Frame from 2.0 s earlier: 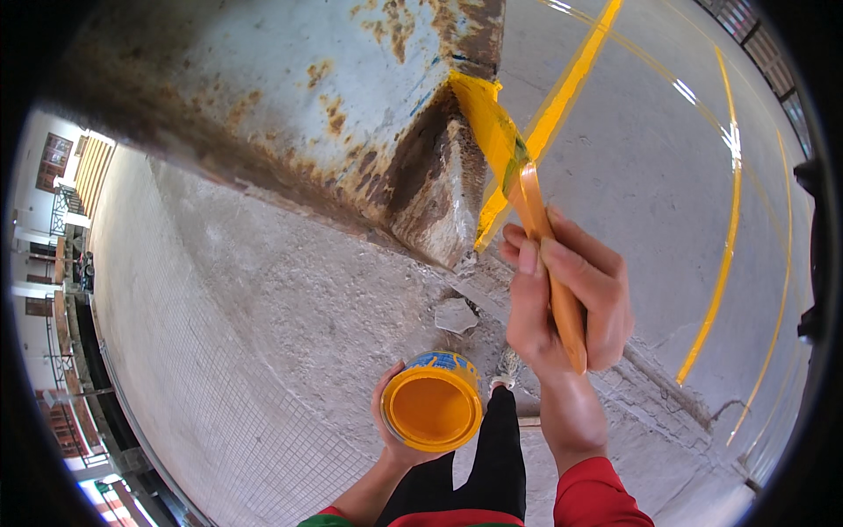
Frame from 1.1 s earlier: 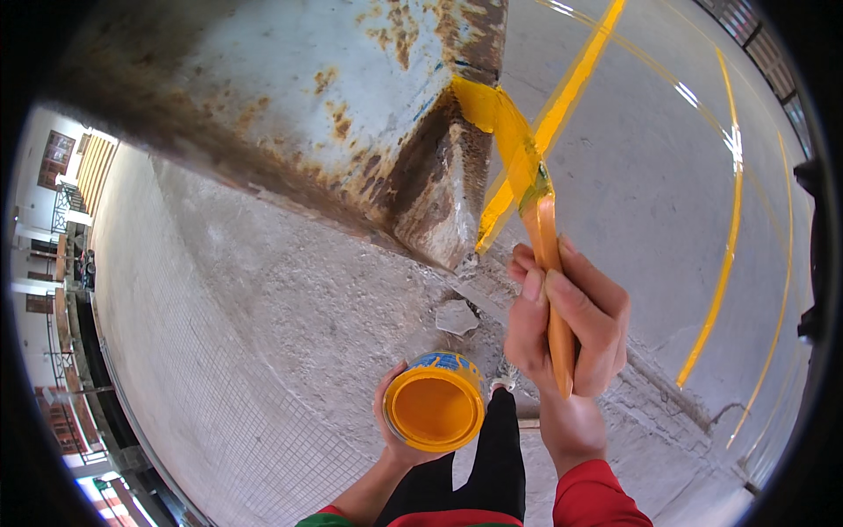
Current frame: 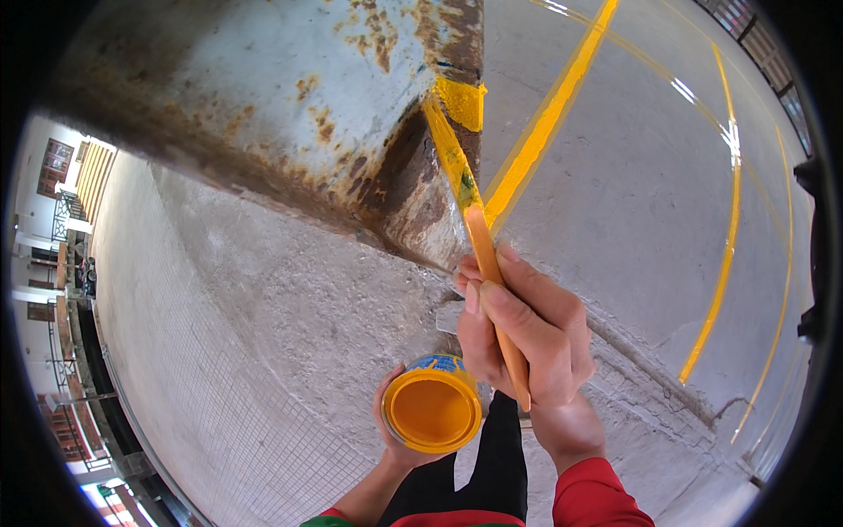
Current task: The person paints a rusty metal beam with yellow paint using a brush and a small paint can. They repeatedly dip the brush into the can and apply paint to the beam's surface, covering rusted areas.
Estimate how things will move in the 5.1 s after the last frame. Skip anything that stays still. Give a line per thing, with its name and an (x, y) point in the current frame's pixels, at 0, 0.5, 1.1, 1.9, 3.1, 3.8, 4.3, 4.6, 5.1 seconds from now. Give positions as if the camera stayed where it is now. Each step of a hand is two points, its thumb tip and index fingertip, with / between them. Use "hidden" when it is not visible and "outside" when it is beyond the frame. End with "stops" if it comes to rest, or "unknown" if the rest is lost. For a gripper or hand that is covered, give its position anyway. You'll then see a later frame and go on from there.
paintbrush with orange handle: (479, 237) (548, 222) (513, 208) (534, 202) (521, 198) (522, 216) (514, 192) (554, 213) (474, 221)
left hand: (476, 444)/(391, 380) (475, 441)/(389, 379) (475, 441)/(388, 378) (474, 435)/(386, 375) (472, 440)/(386, 377) (472, 440)/(386, 377) (474, 436)/(389, 377) (474, 439)/(388, 377) (459, 438)/(377, 379)
right hand: (477, 292)/(497, 285) (535, 263)/(562, 257) (501, 250)/(528, 245) (522, 244)/(549, 239) (518, 241)/(545, 234) (526, 271)/(551, 263) (522, 238)/(541, 229) (555, 262)/(582, 252) (454, 279)/(477, 264)

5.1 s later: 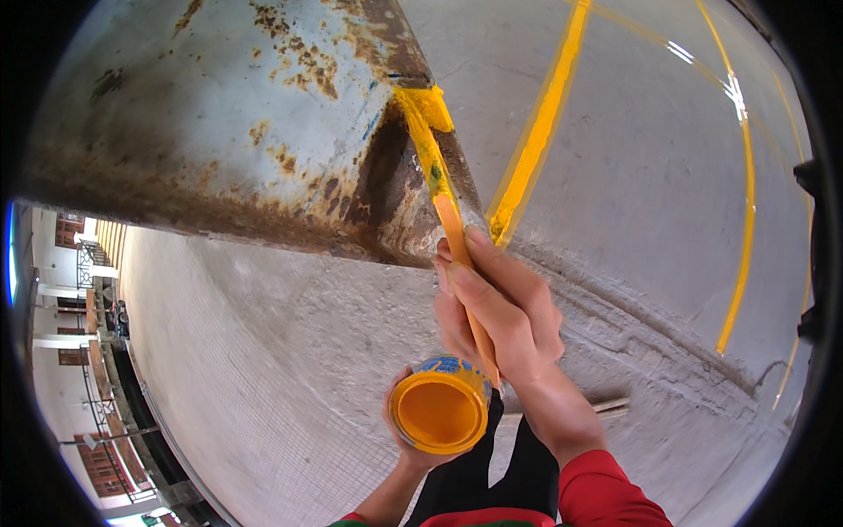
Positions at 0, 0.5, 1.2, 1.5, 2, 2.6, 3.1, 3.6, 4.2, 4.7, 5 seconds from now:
paintbrush with orange handle: (449, 221) (435, 211) (422, 219) (433, 250) (464, 192) (452, 180) (449, 182) (450, 182) (455, 177) (448, 178) (466, 200)
right hand: (442, 282)/(452, 265) (431, 251)/(444, 253) (429, 263)/(448, 261) (450, 297)/(475, 288) (515, 211)/(504, 206) (495, 204)/(492, 201) (501, 204)/(497, 201) (496, 205)/(498, 201) (507, 197)/(503, 194) (495, 199)/(495, 195) (510, 223)/(513, 221)

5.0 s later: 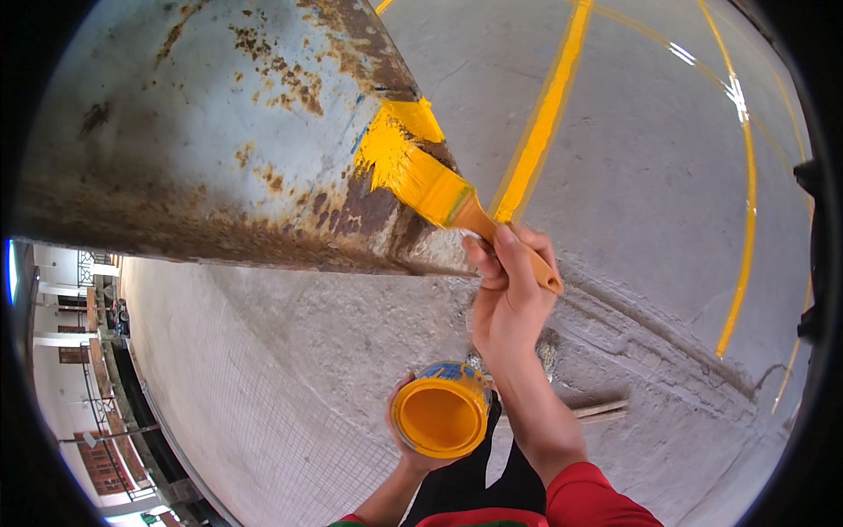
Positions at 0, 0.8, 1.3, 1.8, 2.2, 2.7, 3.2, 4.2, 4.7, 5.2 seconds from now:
paintbrush with orange handle: (466, 211) (446, 220) (451, 237) (442, 210) (452, 220) hidden hidden hidden hidden hidden
small can of yellow paint: (440, 412) (437, 414) (438, 415) (439, 415) (442, 413) (489, 482) (596, 503) (687, 495) (679, 493) (666, 502)
left hand: (483, 446)/(396, 392) (480, 443)/(394, 395) (481, 443)/(396, 394) (481, 445)/(396, 396) (484, 440)/(396, 394) (540, 503)/(428, 456) (614, 519)/(557, 491) (677, 506)/(685, 489) (675, 500)/(659, 488) (660, 510)/(634, 504)
right hand: (510, 234)/(513, 232) (450, 263)/(456, 256) (451, 263)/(463, 257) (451, 247)/(455, 240) (463, 259)/(461, 253) unknown

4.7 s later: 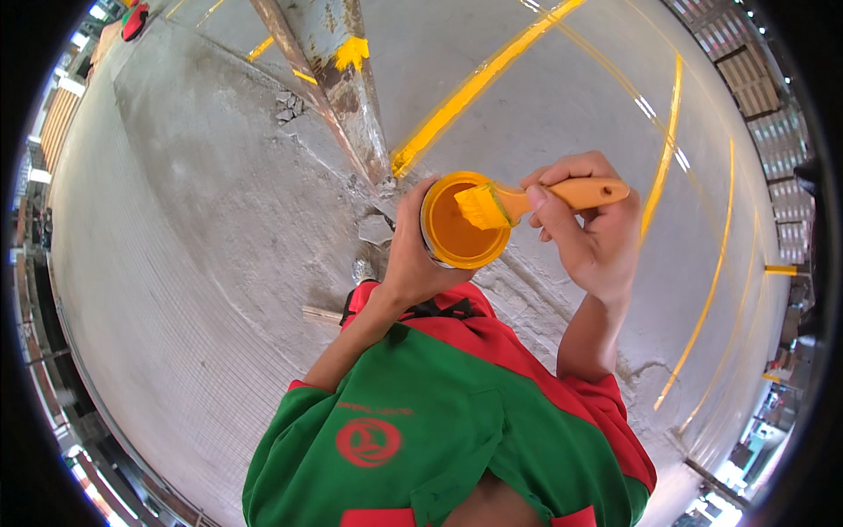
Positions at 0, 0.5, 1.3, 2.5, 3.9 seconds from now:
paintbrush with orange handle: (529, 200) (527, 200) (524, 216) (463, 166) (360, 90)
small can of yellow paint: (465, 220) (455, 219) (441, 220) (372, 194) (309, 192)
left hand: (477, 256)/(434, 178) (464, 256)/(420, 180) (454, 258)/(404, 181) (405, 225)/(337, 172) (327, 229)/(282, 168)
right hand: (533, 191)/(542, 187) (526, 194)/(540, 185) (550, 231)/(553, 206) (500, 167)/(499, 156) (386, 101)/(382, 99)

